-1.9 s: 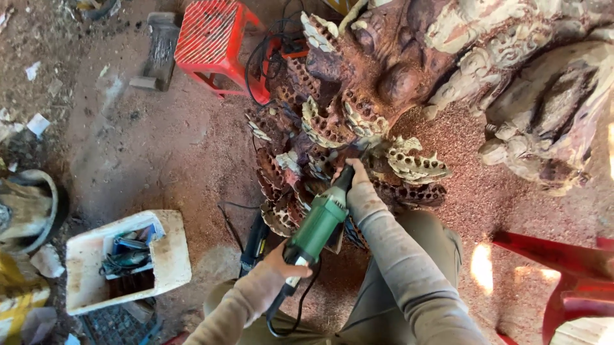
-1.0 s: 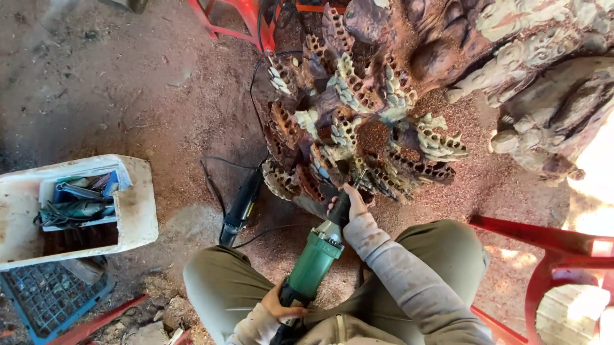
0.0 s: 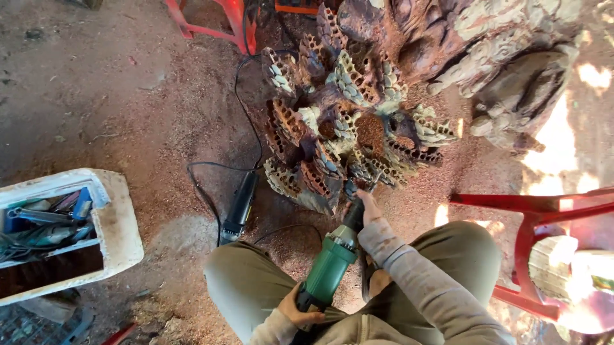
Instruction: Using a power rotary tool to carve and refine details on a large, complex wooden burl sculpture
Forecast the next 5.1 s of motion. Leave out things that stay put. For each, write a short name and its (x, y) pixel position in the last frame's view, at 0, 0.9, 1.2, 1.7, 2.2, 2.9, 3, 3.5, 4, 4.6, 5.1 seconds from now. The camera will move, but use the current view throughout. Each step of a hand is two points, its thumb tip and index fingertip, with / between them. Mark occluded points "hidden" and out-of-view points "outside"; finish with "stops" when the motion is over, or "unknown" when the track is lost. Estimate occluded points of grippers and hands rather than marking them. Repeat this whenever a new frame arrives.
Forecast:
green rotary die grinder: (333, 263) (341, 306) (348, 318) (352, 318) (357, 315) (357, 307) stops
left hand: (319, 319)/(315, 282) outside outside outside outside/(367, 341) outside/(370, 331) (389, 344)/(370, 331) outside/(375, 331) outside/(371, 330) outside/(369, 329) outside/(371, 329)
right hand: (358, 191)/(356, 195) (328, 238)/(329, 242) (325, 254)/(327, 260) (320, 261)/(322, 265) (320, 259)/(322, 262) (318, 253)/(322, 259) (318, 252)/(322, 260) (319, 255)/(321, 256) (317, 255)/(320, 256) (314, 257)/(317, 260) (319, 255)/(321, 257)

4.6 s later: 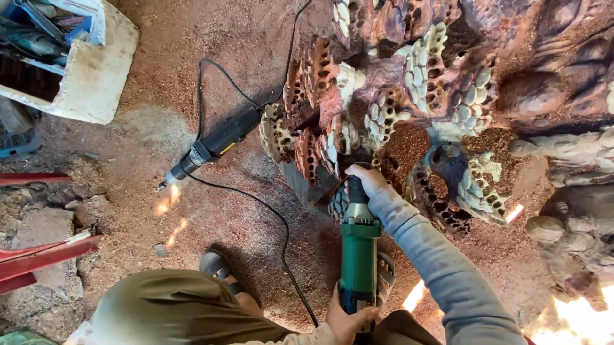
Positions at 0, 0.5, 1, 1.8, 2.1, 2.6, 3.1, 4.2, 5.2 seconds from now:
green rotary die grinder: (359, 249) (361, 250) (360, 252) (359, 252) (358, 253) (360, 251) (361, 248) (385, 238) (385, 252)
left hand: (376, 312)/(356, 277) (372, 311)/(358, 278) (374, 313)/(357, 279) (373, 312)/(358, 280) (373, 313)/(356, 280) (376, 312)/(359, 280) (379, 308)/(362, 276) (409, 297)/(387, 272) (411, 316)/(379, 279)
right hand: (348, 171)/(348, 175) (354, 171)/(353, 176) (351, 173)/(350, 177) (347, 172)/(348, 175) (345, 172)/(345, 173) (348, 171)/(349, 173) (350, 169)/(351, 172) (362, 158)/(365, 166) (362, 168)/(364, 172)

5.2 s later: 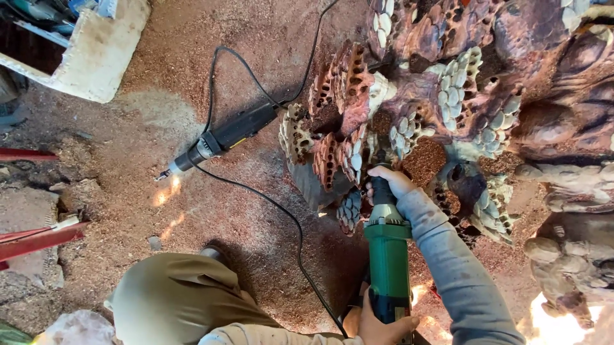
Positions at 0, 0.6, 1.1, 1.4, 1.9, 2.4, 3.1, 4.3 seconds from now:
green rotary die grinder: (389, 255) (394, 241) (398, 244) (384, 244) (373, 248) (372, 250) (369, 254) (364, 260)
left hand: (413, 319)/(379, 282) (415, 306)/(394, 277) (425, 306)/(399, 275) (401, 309)/(381, 276) (379, 309)/(363, 273) (376, 311)/(358, 271) (371, 313)/(357, 275) (368, 321)/(357, 287)

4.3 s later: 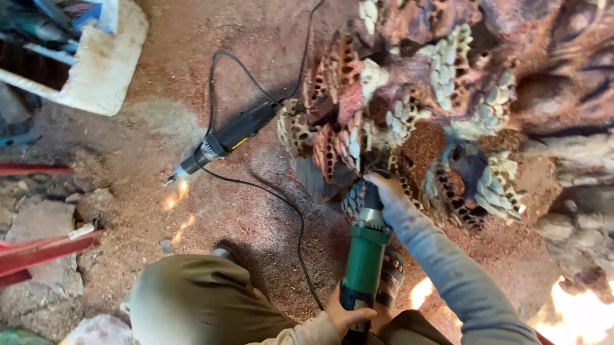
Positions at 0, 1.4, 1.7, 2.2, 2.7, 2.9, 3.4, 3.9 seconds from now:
green rotary die grinder: (366, 255) (425, 276) (437, 282) (381, 238) (397, 236) (397, 236) (408, 235) (413, 230)
left hand: (371, 316)/(361, 283) (378, 328)/(383, 275) (358, 323)/(373, 279) (363, 293)/(360, 257) (405, 286)/(387, 263) (407, 287)/(384, 263) (417, 291)/(387, 264) (425, 292)/(397, 263)
right hand: (367, 176)/(368, 180) (531, 216)/(509, 207) (543, 220)/(523, 210) (420, 160)/(414, 161) (403, 163)/(398, 166) (404, 162)/(397, 165) (423, 156)/(413, 157) (424, 150)/(414, 152)

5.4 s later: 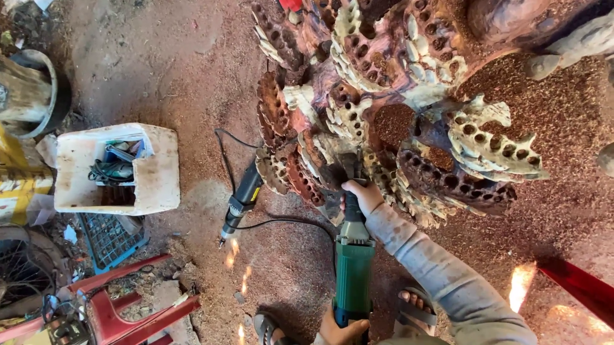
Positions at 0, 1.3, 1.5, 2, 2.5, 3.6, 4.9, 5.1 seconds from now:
green rotary die grinder: (353, 264) (361, 268) (362, 268) (365, 268) (363, 267) (364, 269) (403, 249) (407, 250)
left hand: (364, 323)/(353, 298) (375, 327)/(361, 298) (377, 326)/(364, 297) (380, 329)/(366, 298) (381, 329)/(367, 300) (384, 326)/(368, 300) (435, 301)/(436, 279) (441, 301)/(442, 284)
right hand: (344, 185)/(347, 188) (345, 194)/(349, 193) (347, 194)/(348, 194) (349, 196)/(351, 195) (346, 194)/(346, 199) (343, 200)/(344, 195) (361, 179)/(364, 173) (364, 179)/(365, 170)

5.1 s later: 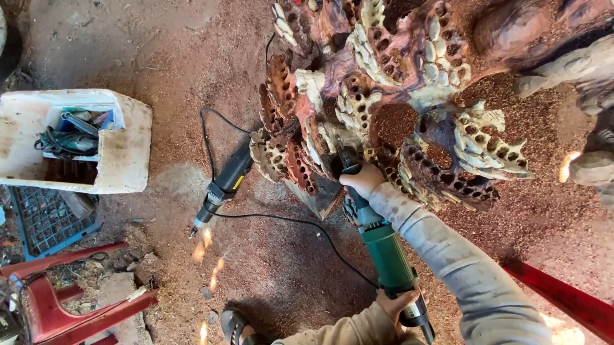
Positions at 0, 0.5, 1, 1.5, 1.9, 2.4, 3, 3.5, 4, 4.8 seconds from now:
right hand: (343, 183)/(344, 175) (345, 188)/(345, 181) (342, 188)/(341, 181) (346, 189)/(346, 163) (344, 188)/(343, 172) (342, 186)/(341, 172) (344, 181)/(346, 179) (344, 178)/(345, 176) (341, 183)/(341, 179) (348, 181)/(347, 175)

